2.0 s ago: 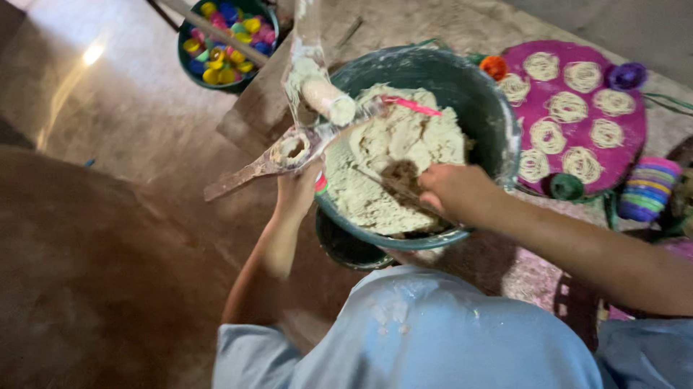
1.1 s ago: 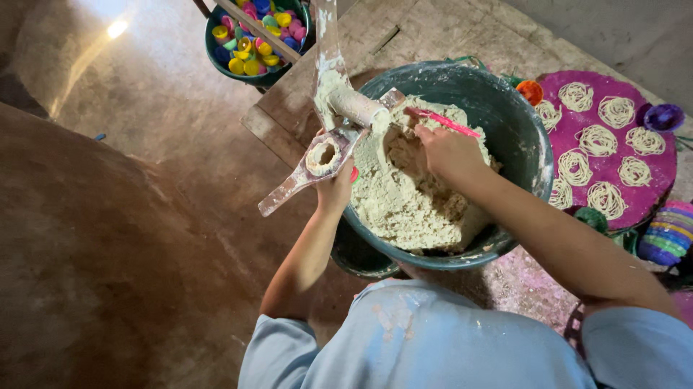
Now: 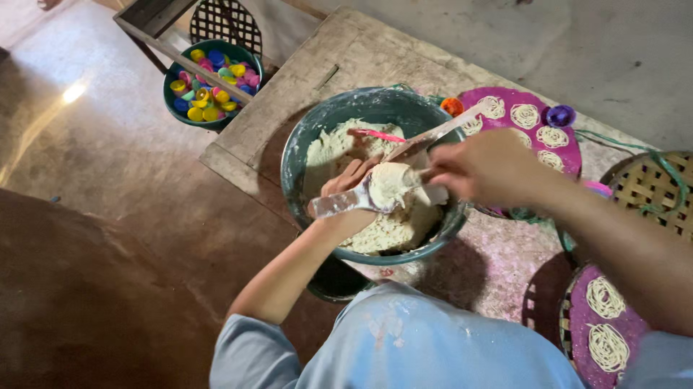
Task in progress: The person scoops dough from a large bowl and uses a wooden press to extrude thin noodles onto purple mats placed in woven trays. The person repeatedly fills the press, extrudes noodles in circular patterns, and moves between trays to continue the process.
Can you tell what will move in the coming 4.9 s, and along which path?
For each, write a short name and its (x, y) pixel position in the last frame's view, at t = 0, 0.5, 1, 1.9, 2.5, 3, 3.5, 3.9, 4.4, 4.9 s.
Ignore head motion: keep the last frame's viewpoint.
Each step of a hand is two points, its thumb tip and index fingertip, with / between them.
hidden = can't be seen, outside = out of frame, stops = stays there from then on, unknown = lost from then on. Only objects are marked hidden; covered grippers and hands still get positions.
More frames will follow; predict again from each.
wooden noodle press: (390, 178) (387, 182) (392, 182) (392, 185) (363, 143) (361, 141) (381, 186) (382, 176) (372, 166) (325, 139)
wooden dough spatula: (417, 180) (406, 195) (422, 209) (405, 196) (395, 196) (401, 181) (405, 199) (394, 190) (392, 196) (364, 204)
left hand: (385, 197)/(380, 163) (392, 202)/(390, 164) (392, 200)/(395, 163) (402, 196)/(400, 159) (370, 156)/(356, 127) (363, 150)/(351, 112) (383, 198)/(385, 179) (385, 201)/(387, 157) (365, 186)/(367, 148) (334, 156)/(320, 129)
right hand: (443, 186)/(447, 183) (446, 198)/(431, 194) (477, 201)/(455, 198) (458, 204)/(442, 197) (416, 217)/(406, 185) (433, 206)/(422, 183) (446, 211)/(431, 198) (433, 203)/(421, 195) (433, 210)/(414, 192) (393, 220)/(382, 194)

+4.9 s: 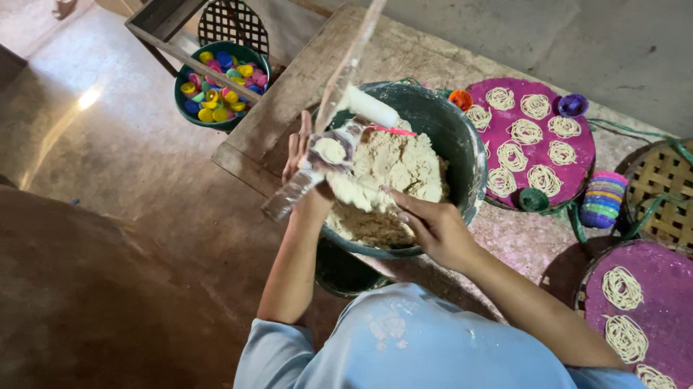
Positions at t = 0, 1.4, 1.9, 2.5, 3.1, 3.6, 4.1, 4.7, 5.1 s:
wooden noodle press: (334, 135) (617, 365) outside (654, 379) outside (686, 324) outside (683, 309) outside
wooden dough spatula: (374, 199) (374, 228) stops
light purple mesh mat: (650, 313) (650, 313) (634, 330) (667, 344) stops
round woven bamboo tray: (648, 318) (648, 318) (630, 333) (670, 345) stops
left hand: (342, 152)/(328, 126) (571, 373)/(608, 349) (639, 257)/(656, 229) (571, 280)/(551, 234) (650, 225)/(690, 219) (627, 204)/(652, 214) (645, 201)/(676, 206) (576, 248)/(574, 243) (682, 241)/outside
right hand: (402, 214)/(391, 188) outside outside outside outside outside outside/(675, 388) outside/(669, 363) outside

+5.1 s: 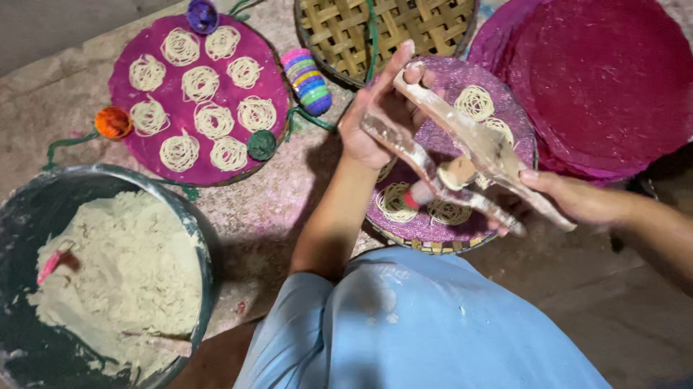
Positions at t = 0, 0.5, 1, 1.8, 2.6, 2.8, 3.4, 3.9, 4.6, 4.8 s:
wooden noodle press: (468, 160) (473, 139) (475, 130) (499, 111) (477, 87) (459, 77) (471, 71) (471, 62) (419, 73) (401, 70)
left hand: (357, 93)/(406, 53) (378, 72)/(392, 77) (380, 64)/(395, 70) (413, 133)/(412, 94) (389, 25)/(400, 35) (375, 8)/(386, 19) (413, 46)/(441, 70) (382, 53)/(387, 38) (318, 29)/(343, 45) (304, 17)/(331, 33)
right hand: (522, 174)/(492, 203) (516, 157)/(508, 188) (521, 149)/(518, 182) (546, 139)/(517, 164) (522, 96)/(520, 131) (501, 92)/(496, 123) (518, 87)/(513, 116) (517, 87)/(499, 112) (455, 76)/(464, 90) (443, 78)/(445, 87)

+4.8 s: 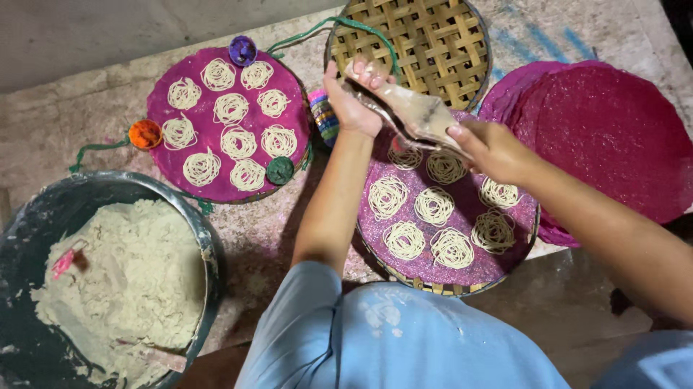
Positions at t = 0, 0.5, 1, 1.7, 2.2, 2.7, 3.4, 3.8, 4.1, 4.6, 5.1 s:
wooden noodle press: (417, 117) (427, 108) (442, 97) (440, 107) (443, 105) (456, 109) (561, 122) (357, 259) (319, 297) (325, 313) (310, 298)
dark red mesh mat: (609, 146) (609, 146) (609, 146) (609, 146) (609, 146) (609, 146) (609, 146) (609, 146) (597, 147) (558, 112) (461, 228)
left hand: (334, 62)/(357, 78) (357, 59)/(389, 64) (383, 139)/(374, 107) (377, 41)/(384, 64) (388, 41)/(388, 61) (395, 72)/(428, 92) (452, 112)/(456, 72) (396, 263)/(381, 216) (355, 290)/(327, 262) (359, 294)/(333, 278) (342, 294)/(311, 267)
right hand: (455, 128)/(456, 136) (468, 120)/(463, 126) (482, 116)/(477, 135) (475, 117)/(477, 121) (482, 113)/(481, 127) (502, 118)/(498, 145) (580, 164)/(550, 174) (532, 172)/(537, 151) (560, 165)/(560, 161) (525, 166)/(521, 152) (434, 255)/(421, 224)

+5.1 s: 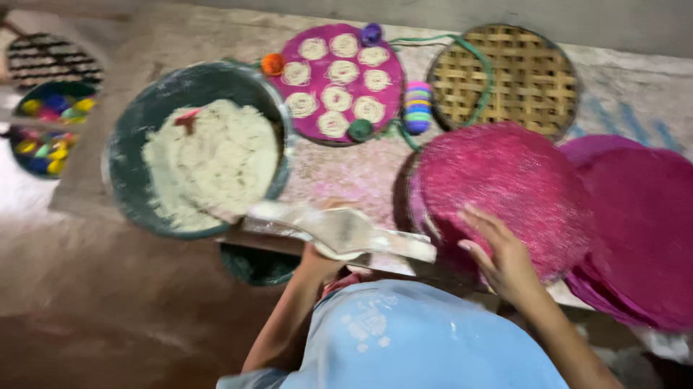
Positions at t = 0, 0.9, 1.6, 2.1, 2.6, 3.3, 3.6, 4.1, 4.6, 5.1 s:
wooden noodle press: (341, 234) (311, 144) (228, 274) (205, 187) (141, 166) (182, 168) (158, 142) (166, 132) (168, 121) (172, 124)
wooden dough spatula: (211, 213) (211, 213) (211, 213) (211, 213) (224, 202) (140, 77) (187, 121) (163, 138) (204, 130) (204, 146)
dark red mesh mat: (505, 200) (387, 182) stops
left hand: (368, 245)/(354, 209) (125, 240)/(166, 206) (239, 253)/(254, 225) (162, 215)/(187, 202) (170, 184)/(157, 175) (187, 205)/(188, 187) (192, 175)/(187, 164) (186, 134)/(159, 119) (176, 132)/(143, 100) (178, 139)/(172, 116)
right hand: (462, 245)/(462, 215) (335, 194)/(331, 177) (255, 237)/(257, 230) (275, 108)/(260, 108) (269, 210)/(270, 200) (250, 75)/(233, 60) (247, 120)/(236, 116) (242, 153)/(201, 130) (254, 143)/(236, 126) (255, 159)/(239, 146)

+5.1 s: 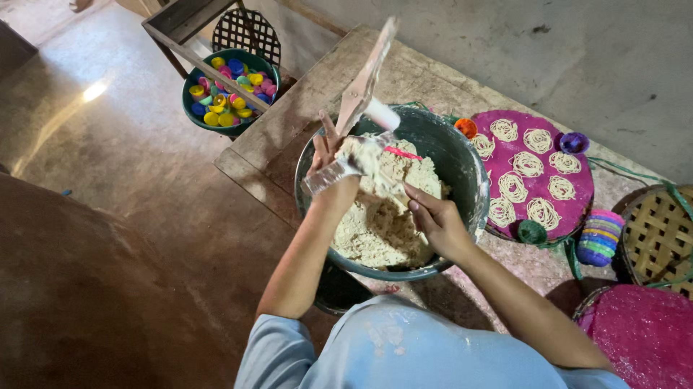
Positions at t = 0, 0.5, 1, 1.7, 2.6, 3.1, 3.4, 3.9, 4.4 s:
wooden noodle press: (352, 140) (377, 187) (332, 148) (332, 148) (342, 167) (346, 186) (285, 171) (498, 263) (629, 376)
wooden dough spatula: (390, 182) (385, 207) (375, 173) (404, 178) (397, 186) (382, 197) (375, 196) (396, 251) (396, 251)
left hand: (349, 155)/(356, 134) (369, 203)/(369, 159) (347, 171)/(328, 140) (347, 156)/(343, 138) (352, 178)/(318, 131) (339, 198)/(339, 177) (295, 190)/(295, 178) (445, 294)/(465, 283) (590, 375)/(618, 359)
right hand: (411, 207)/(402, 188) (423, 215)/(404, 196) (427, 213)/(409, 181) (449, 198)/(441, 202) (424, 209)/(412, 192) (402, 201)/(403, 196) (421, 220)/(415, 203) (619, 238)/(565, 168) outside

